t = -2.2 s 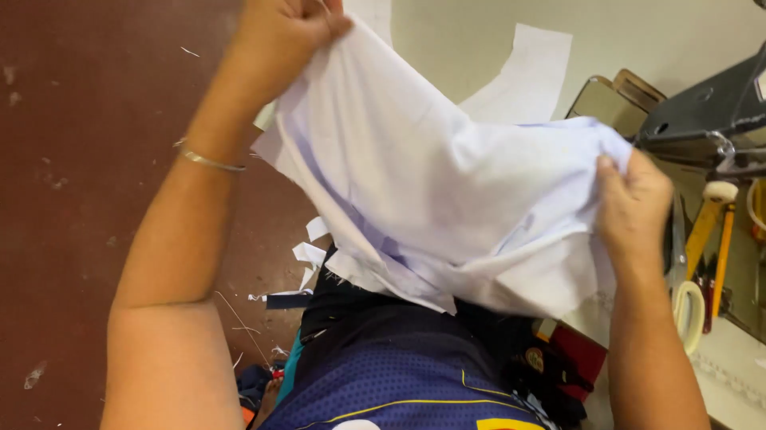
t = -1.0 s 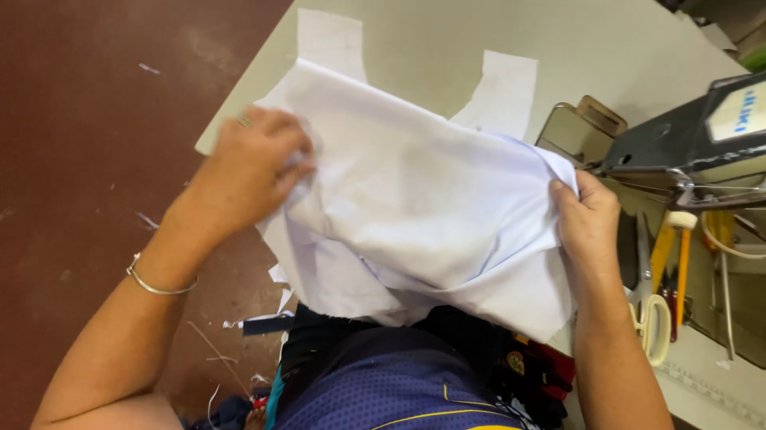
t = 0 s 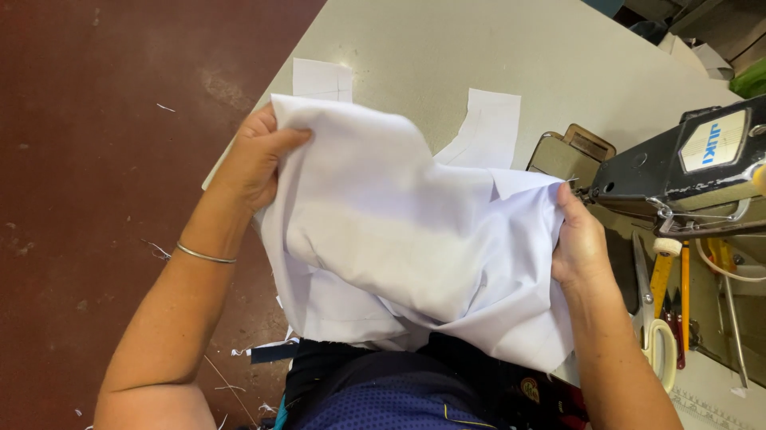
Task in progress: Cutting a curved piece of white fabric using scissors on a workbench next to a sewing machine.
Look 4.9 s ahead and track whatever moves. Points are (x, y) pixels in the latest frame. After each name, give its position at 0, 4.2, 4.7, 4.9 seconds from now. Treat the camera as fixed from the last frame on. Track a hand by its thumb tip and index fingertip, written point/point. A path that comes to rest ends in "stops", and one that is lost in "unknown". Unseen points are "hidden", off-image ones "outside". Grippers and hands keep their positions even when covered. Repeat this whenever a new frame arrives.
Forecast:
large white fabric garment: (413, 233) (566, 354) (446, 361) (441, 288)
left hand: (320, 140)/(313, 114) (397, 359)/(397, 317) (293, 214)/(294, 214) unknown

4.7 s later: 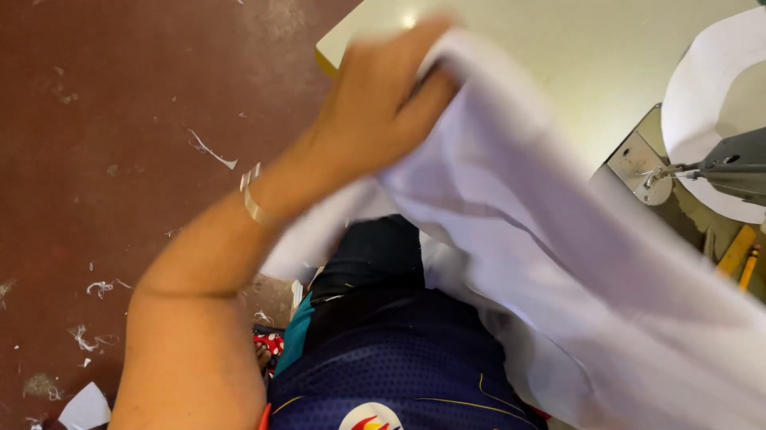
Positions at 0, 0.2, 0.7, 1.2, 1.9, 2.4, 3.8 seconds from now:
large white fabric garment: (563, 257) (537, 210) (510, 160) (515, 143) (522, 142) (542, 167) (514, 227)

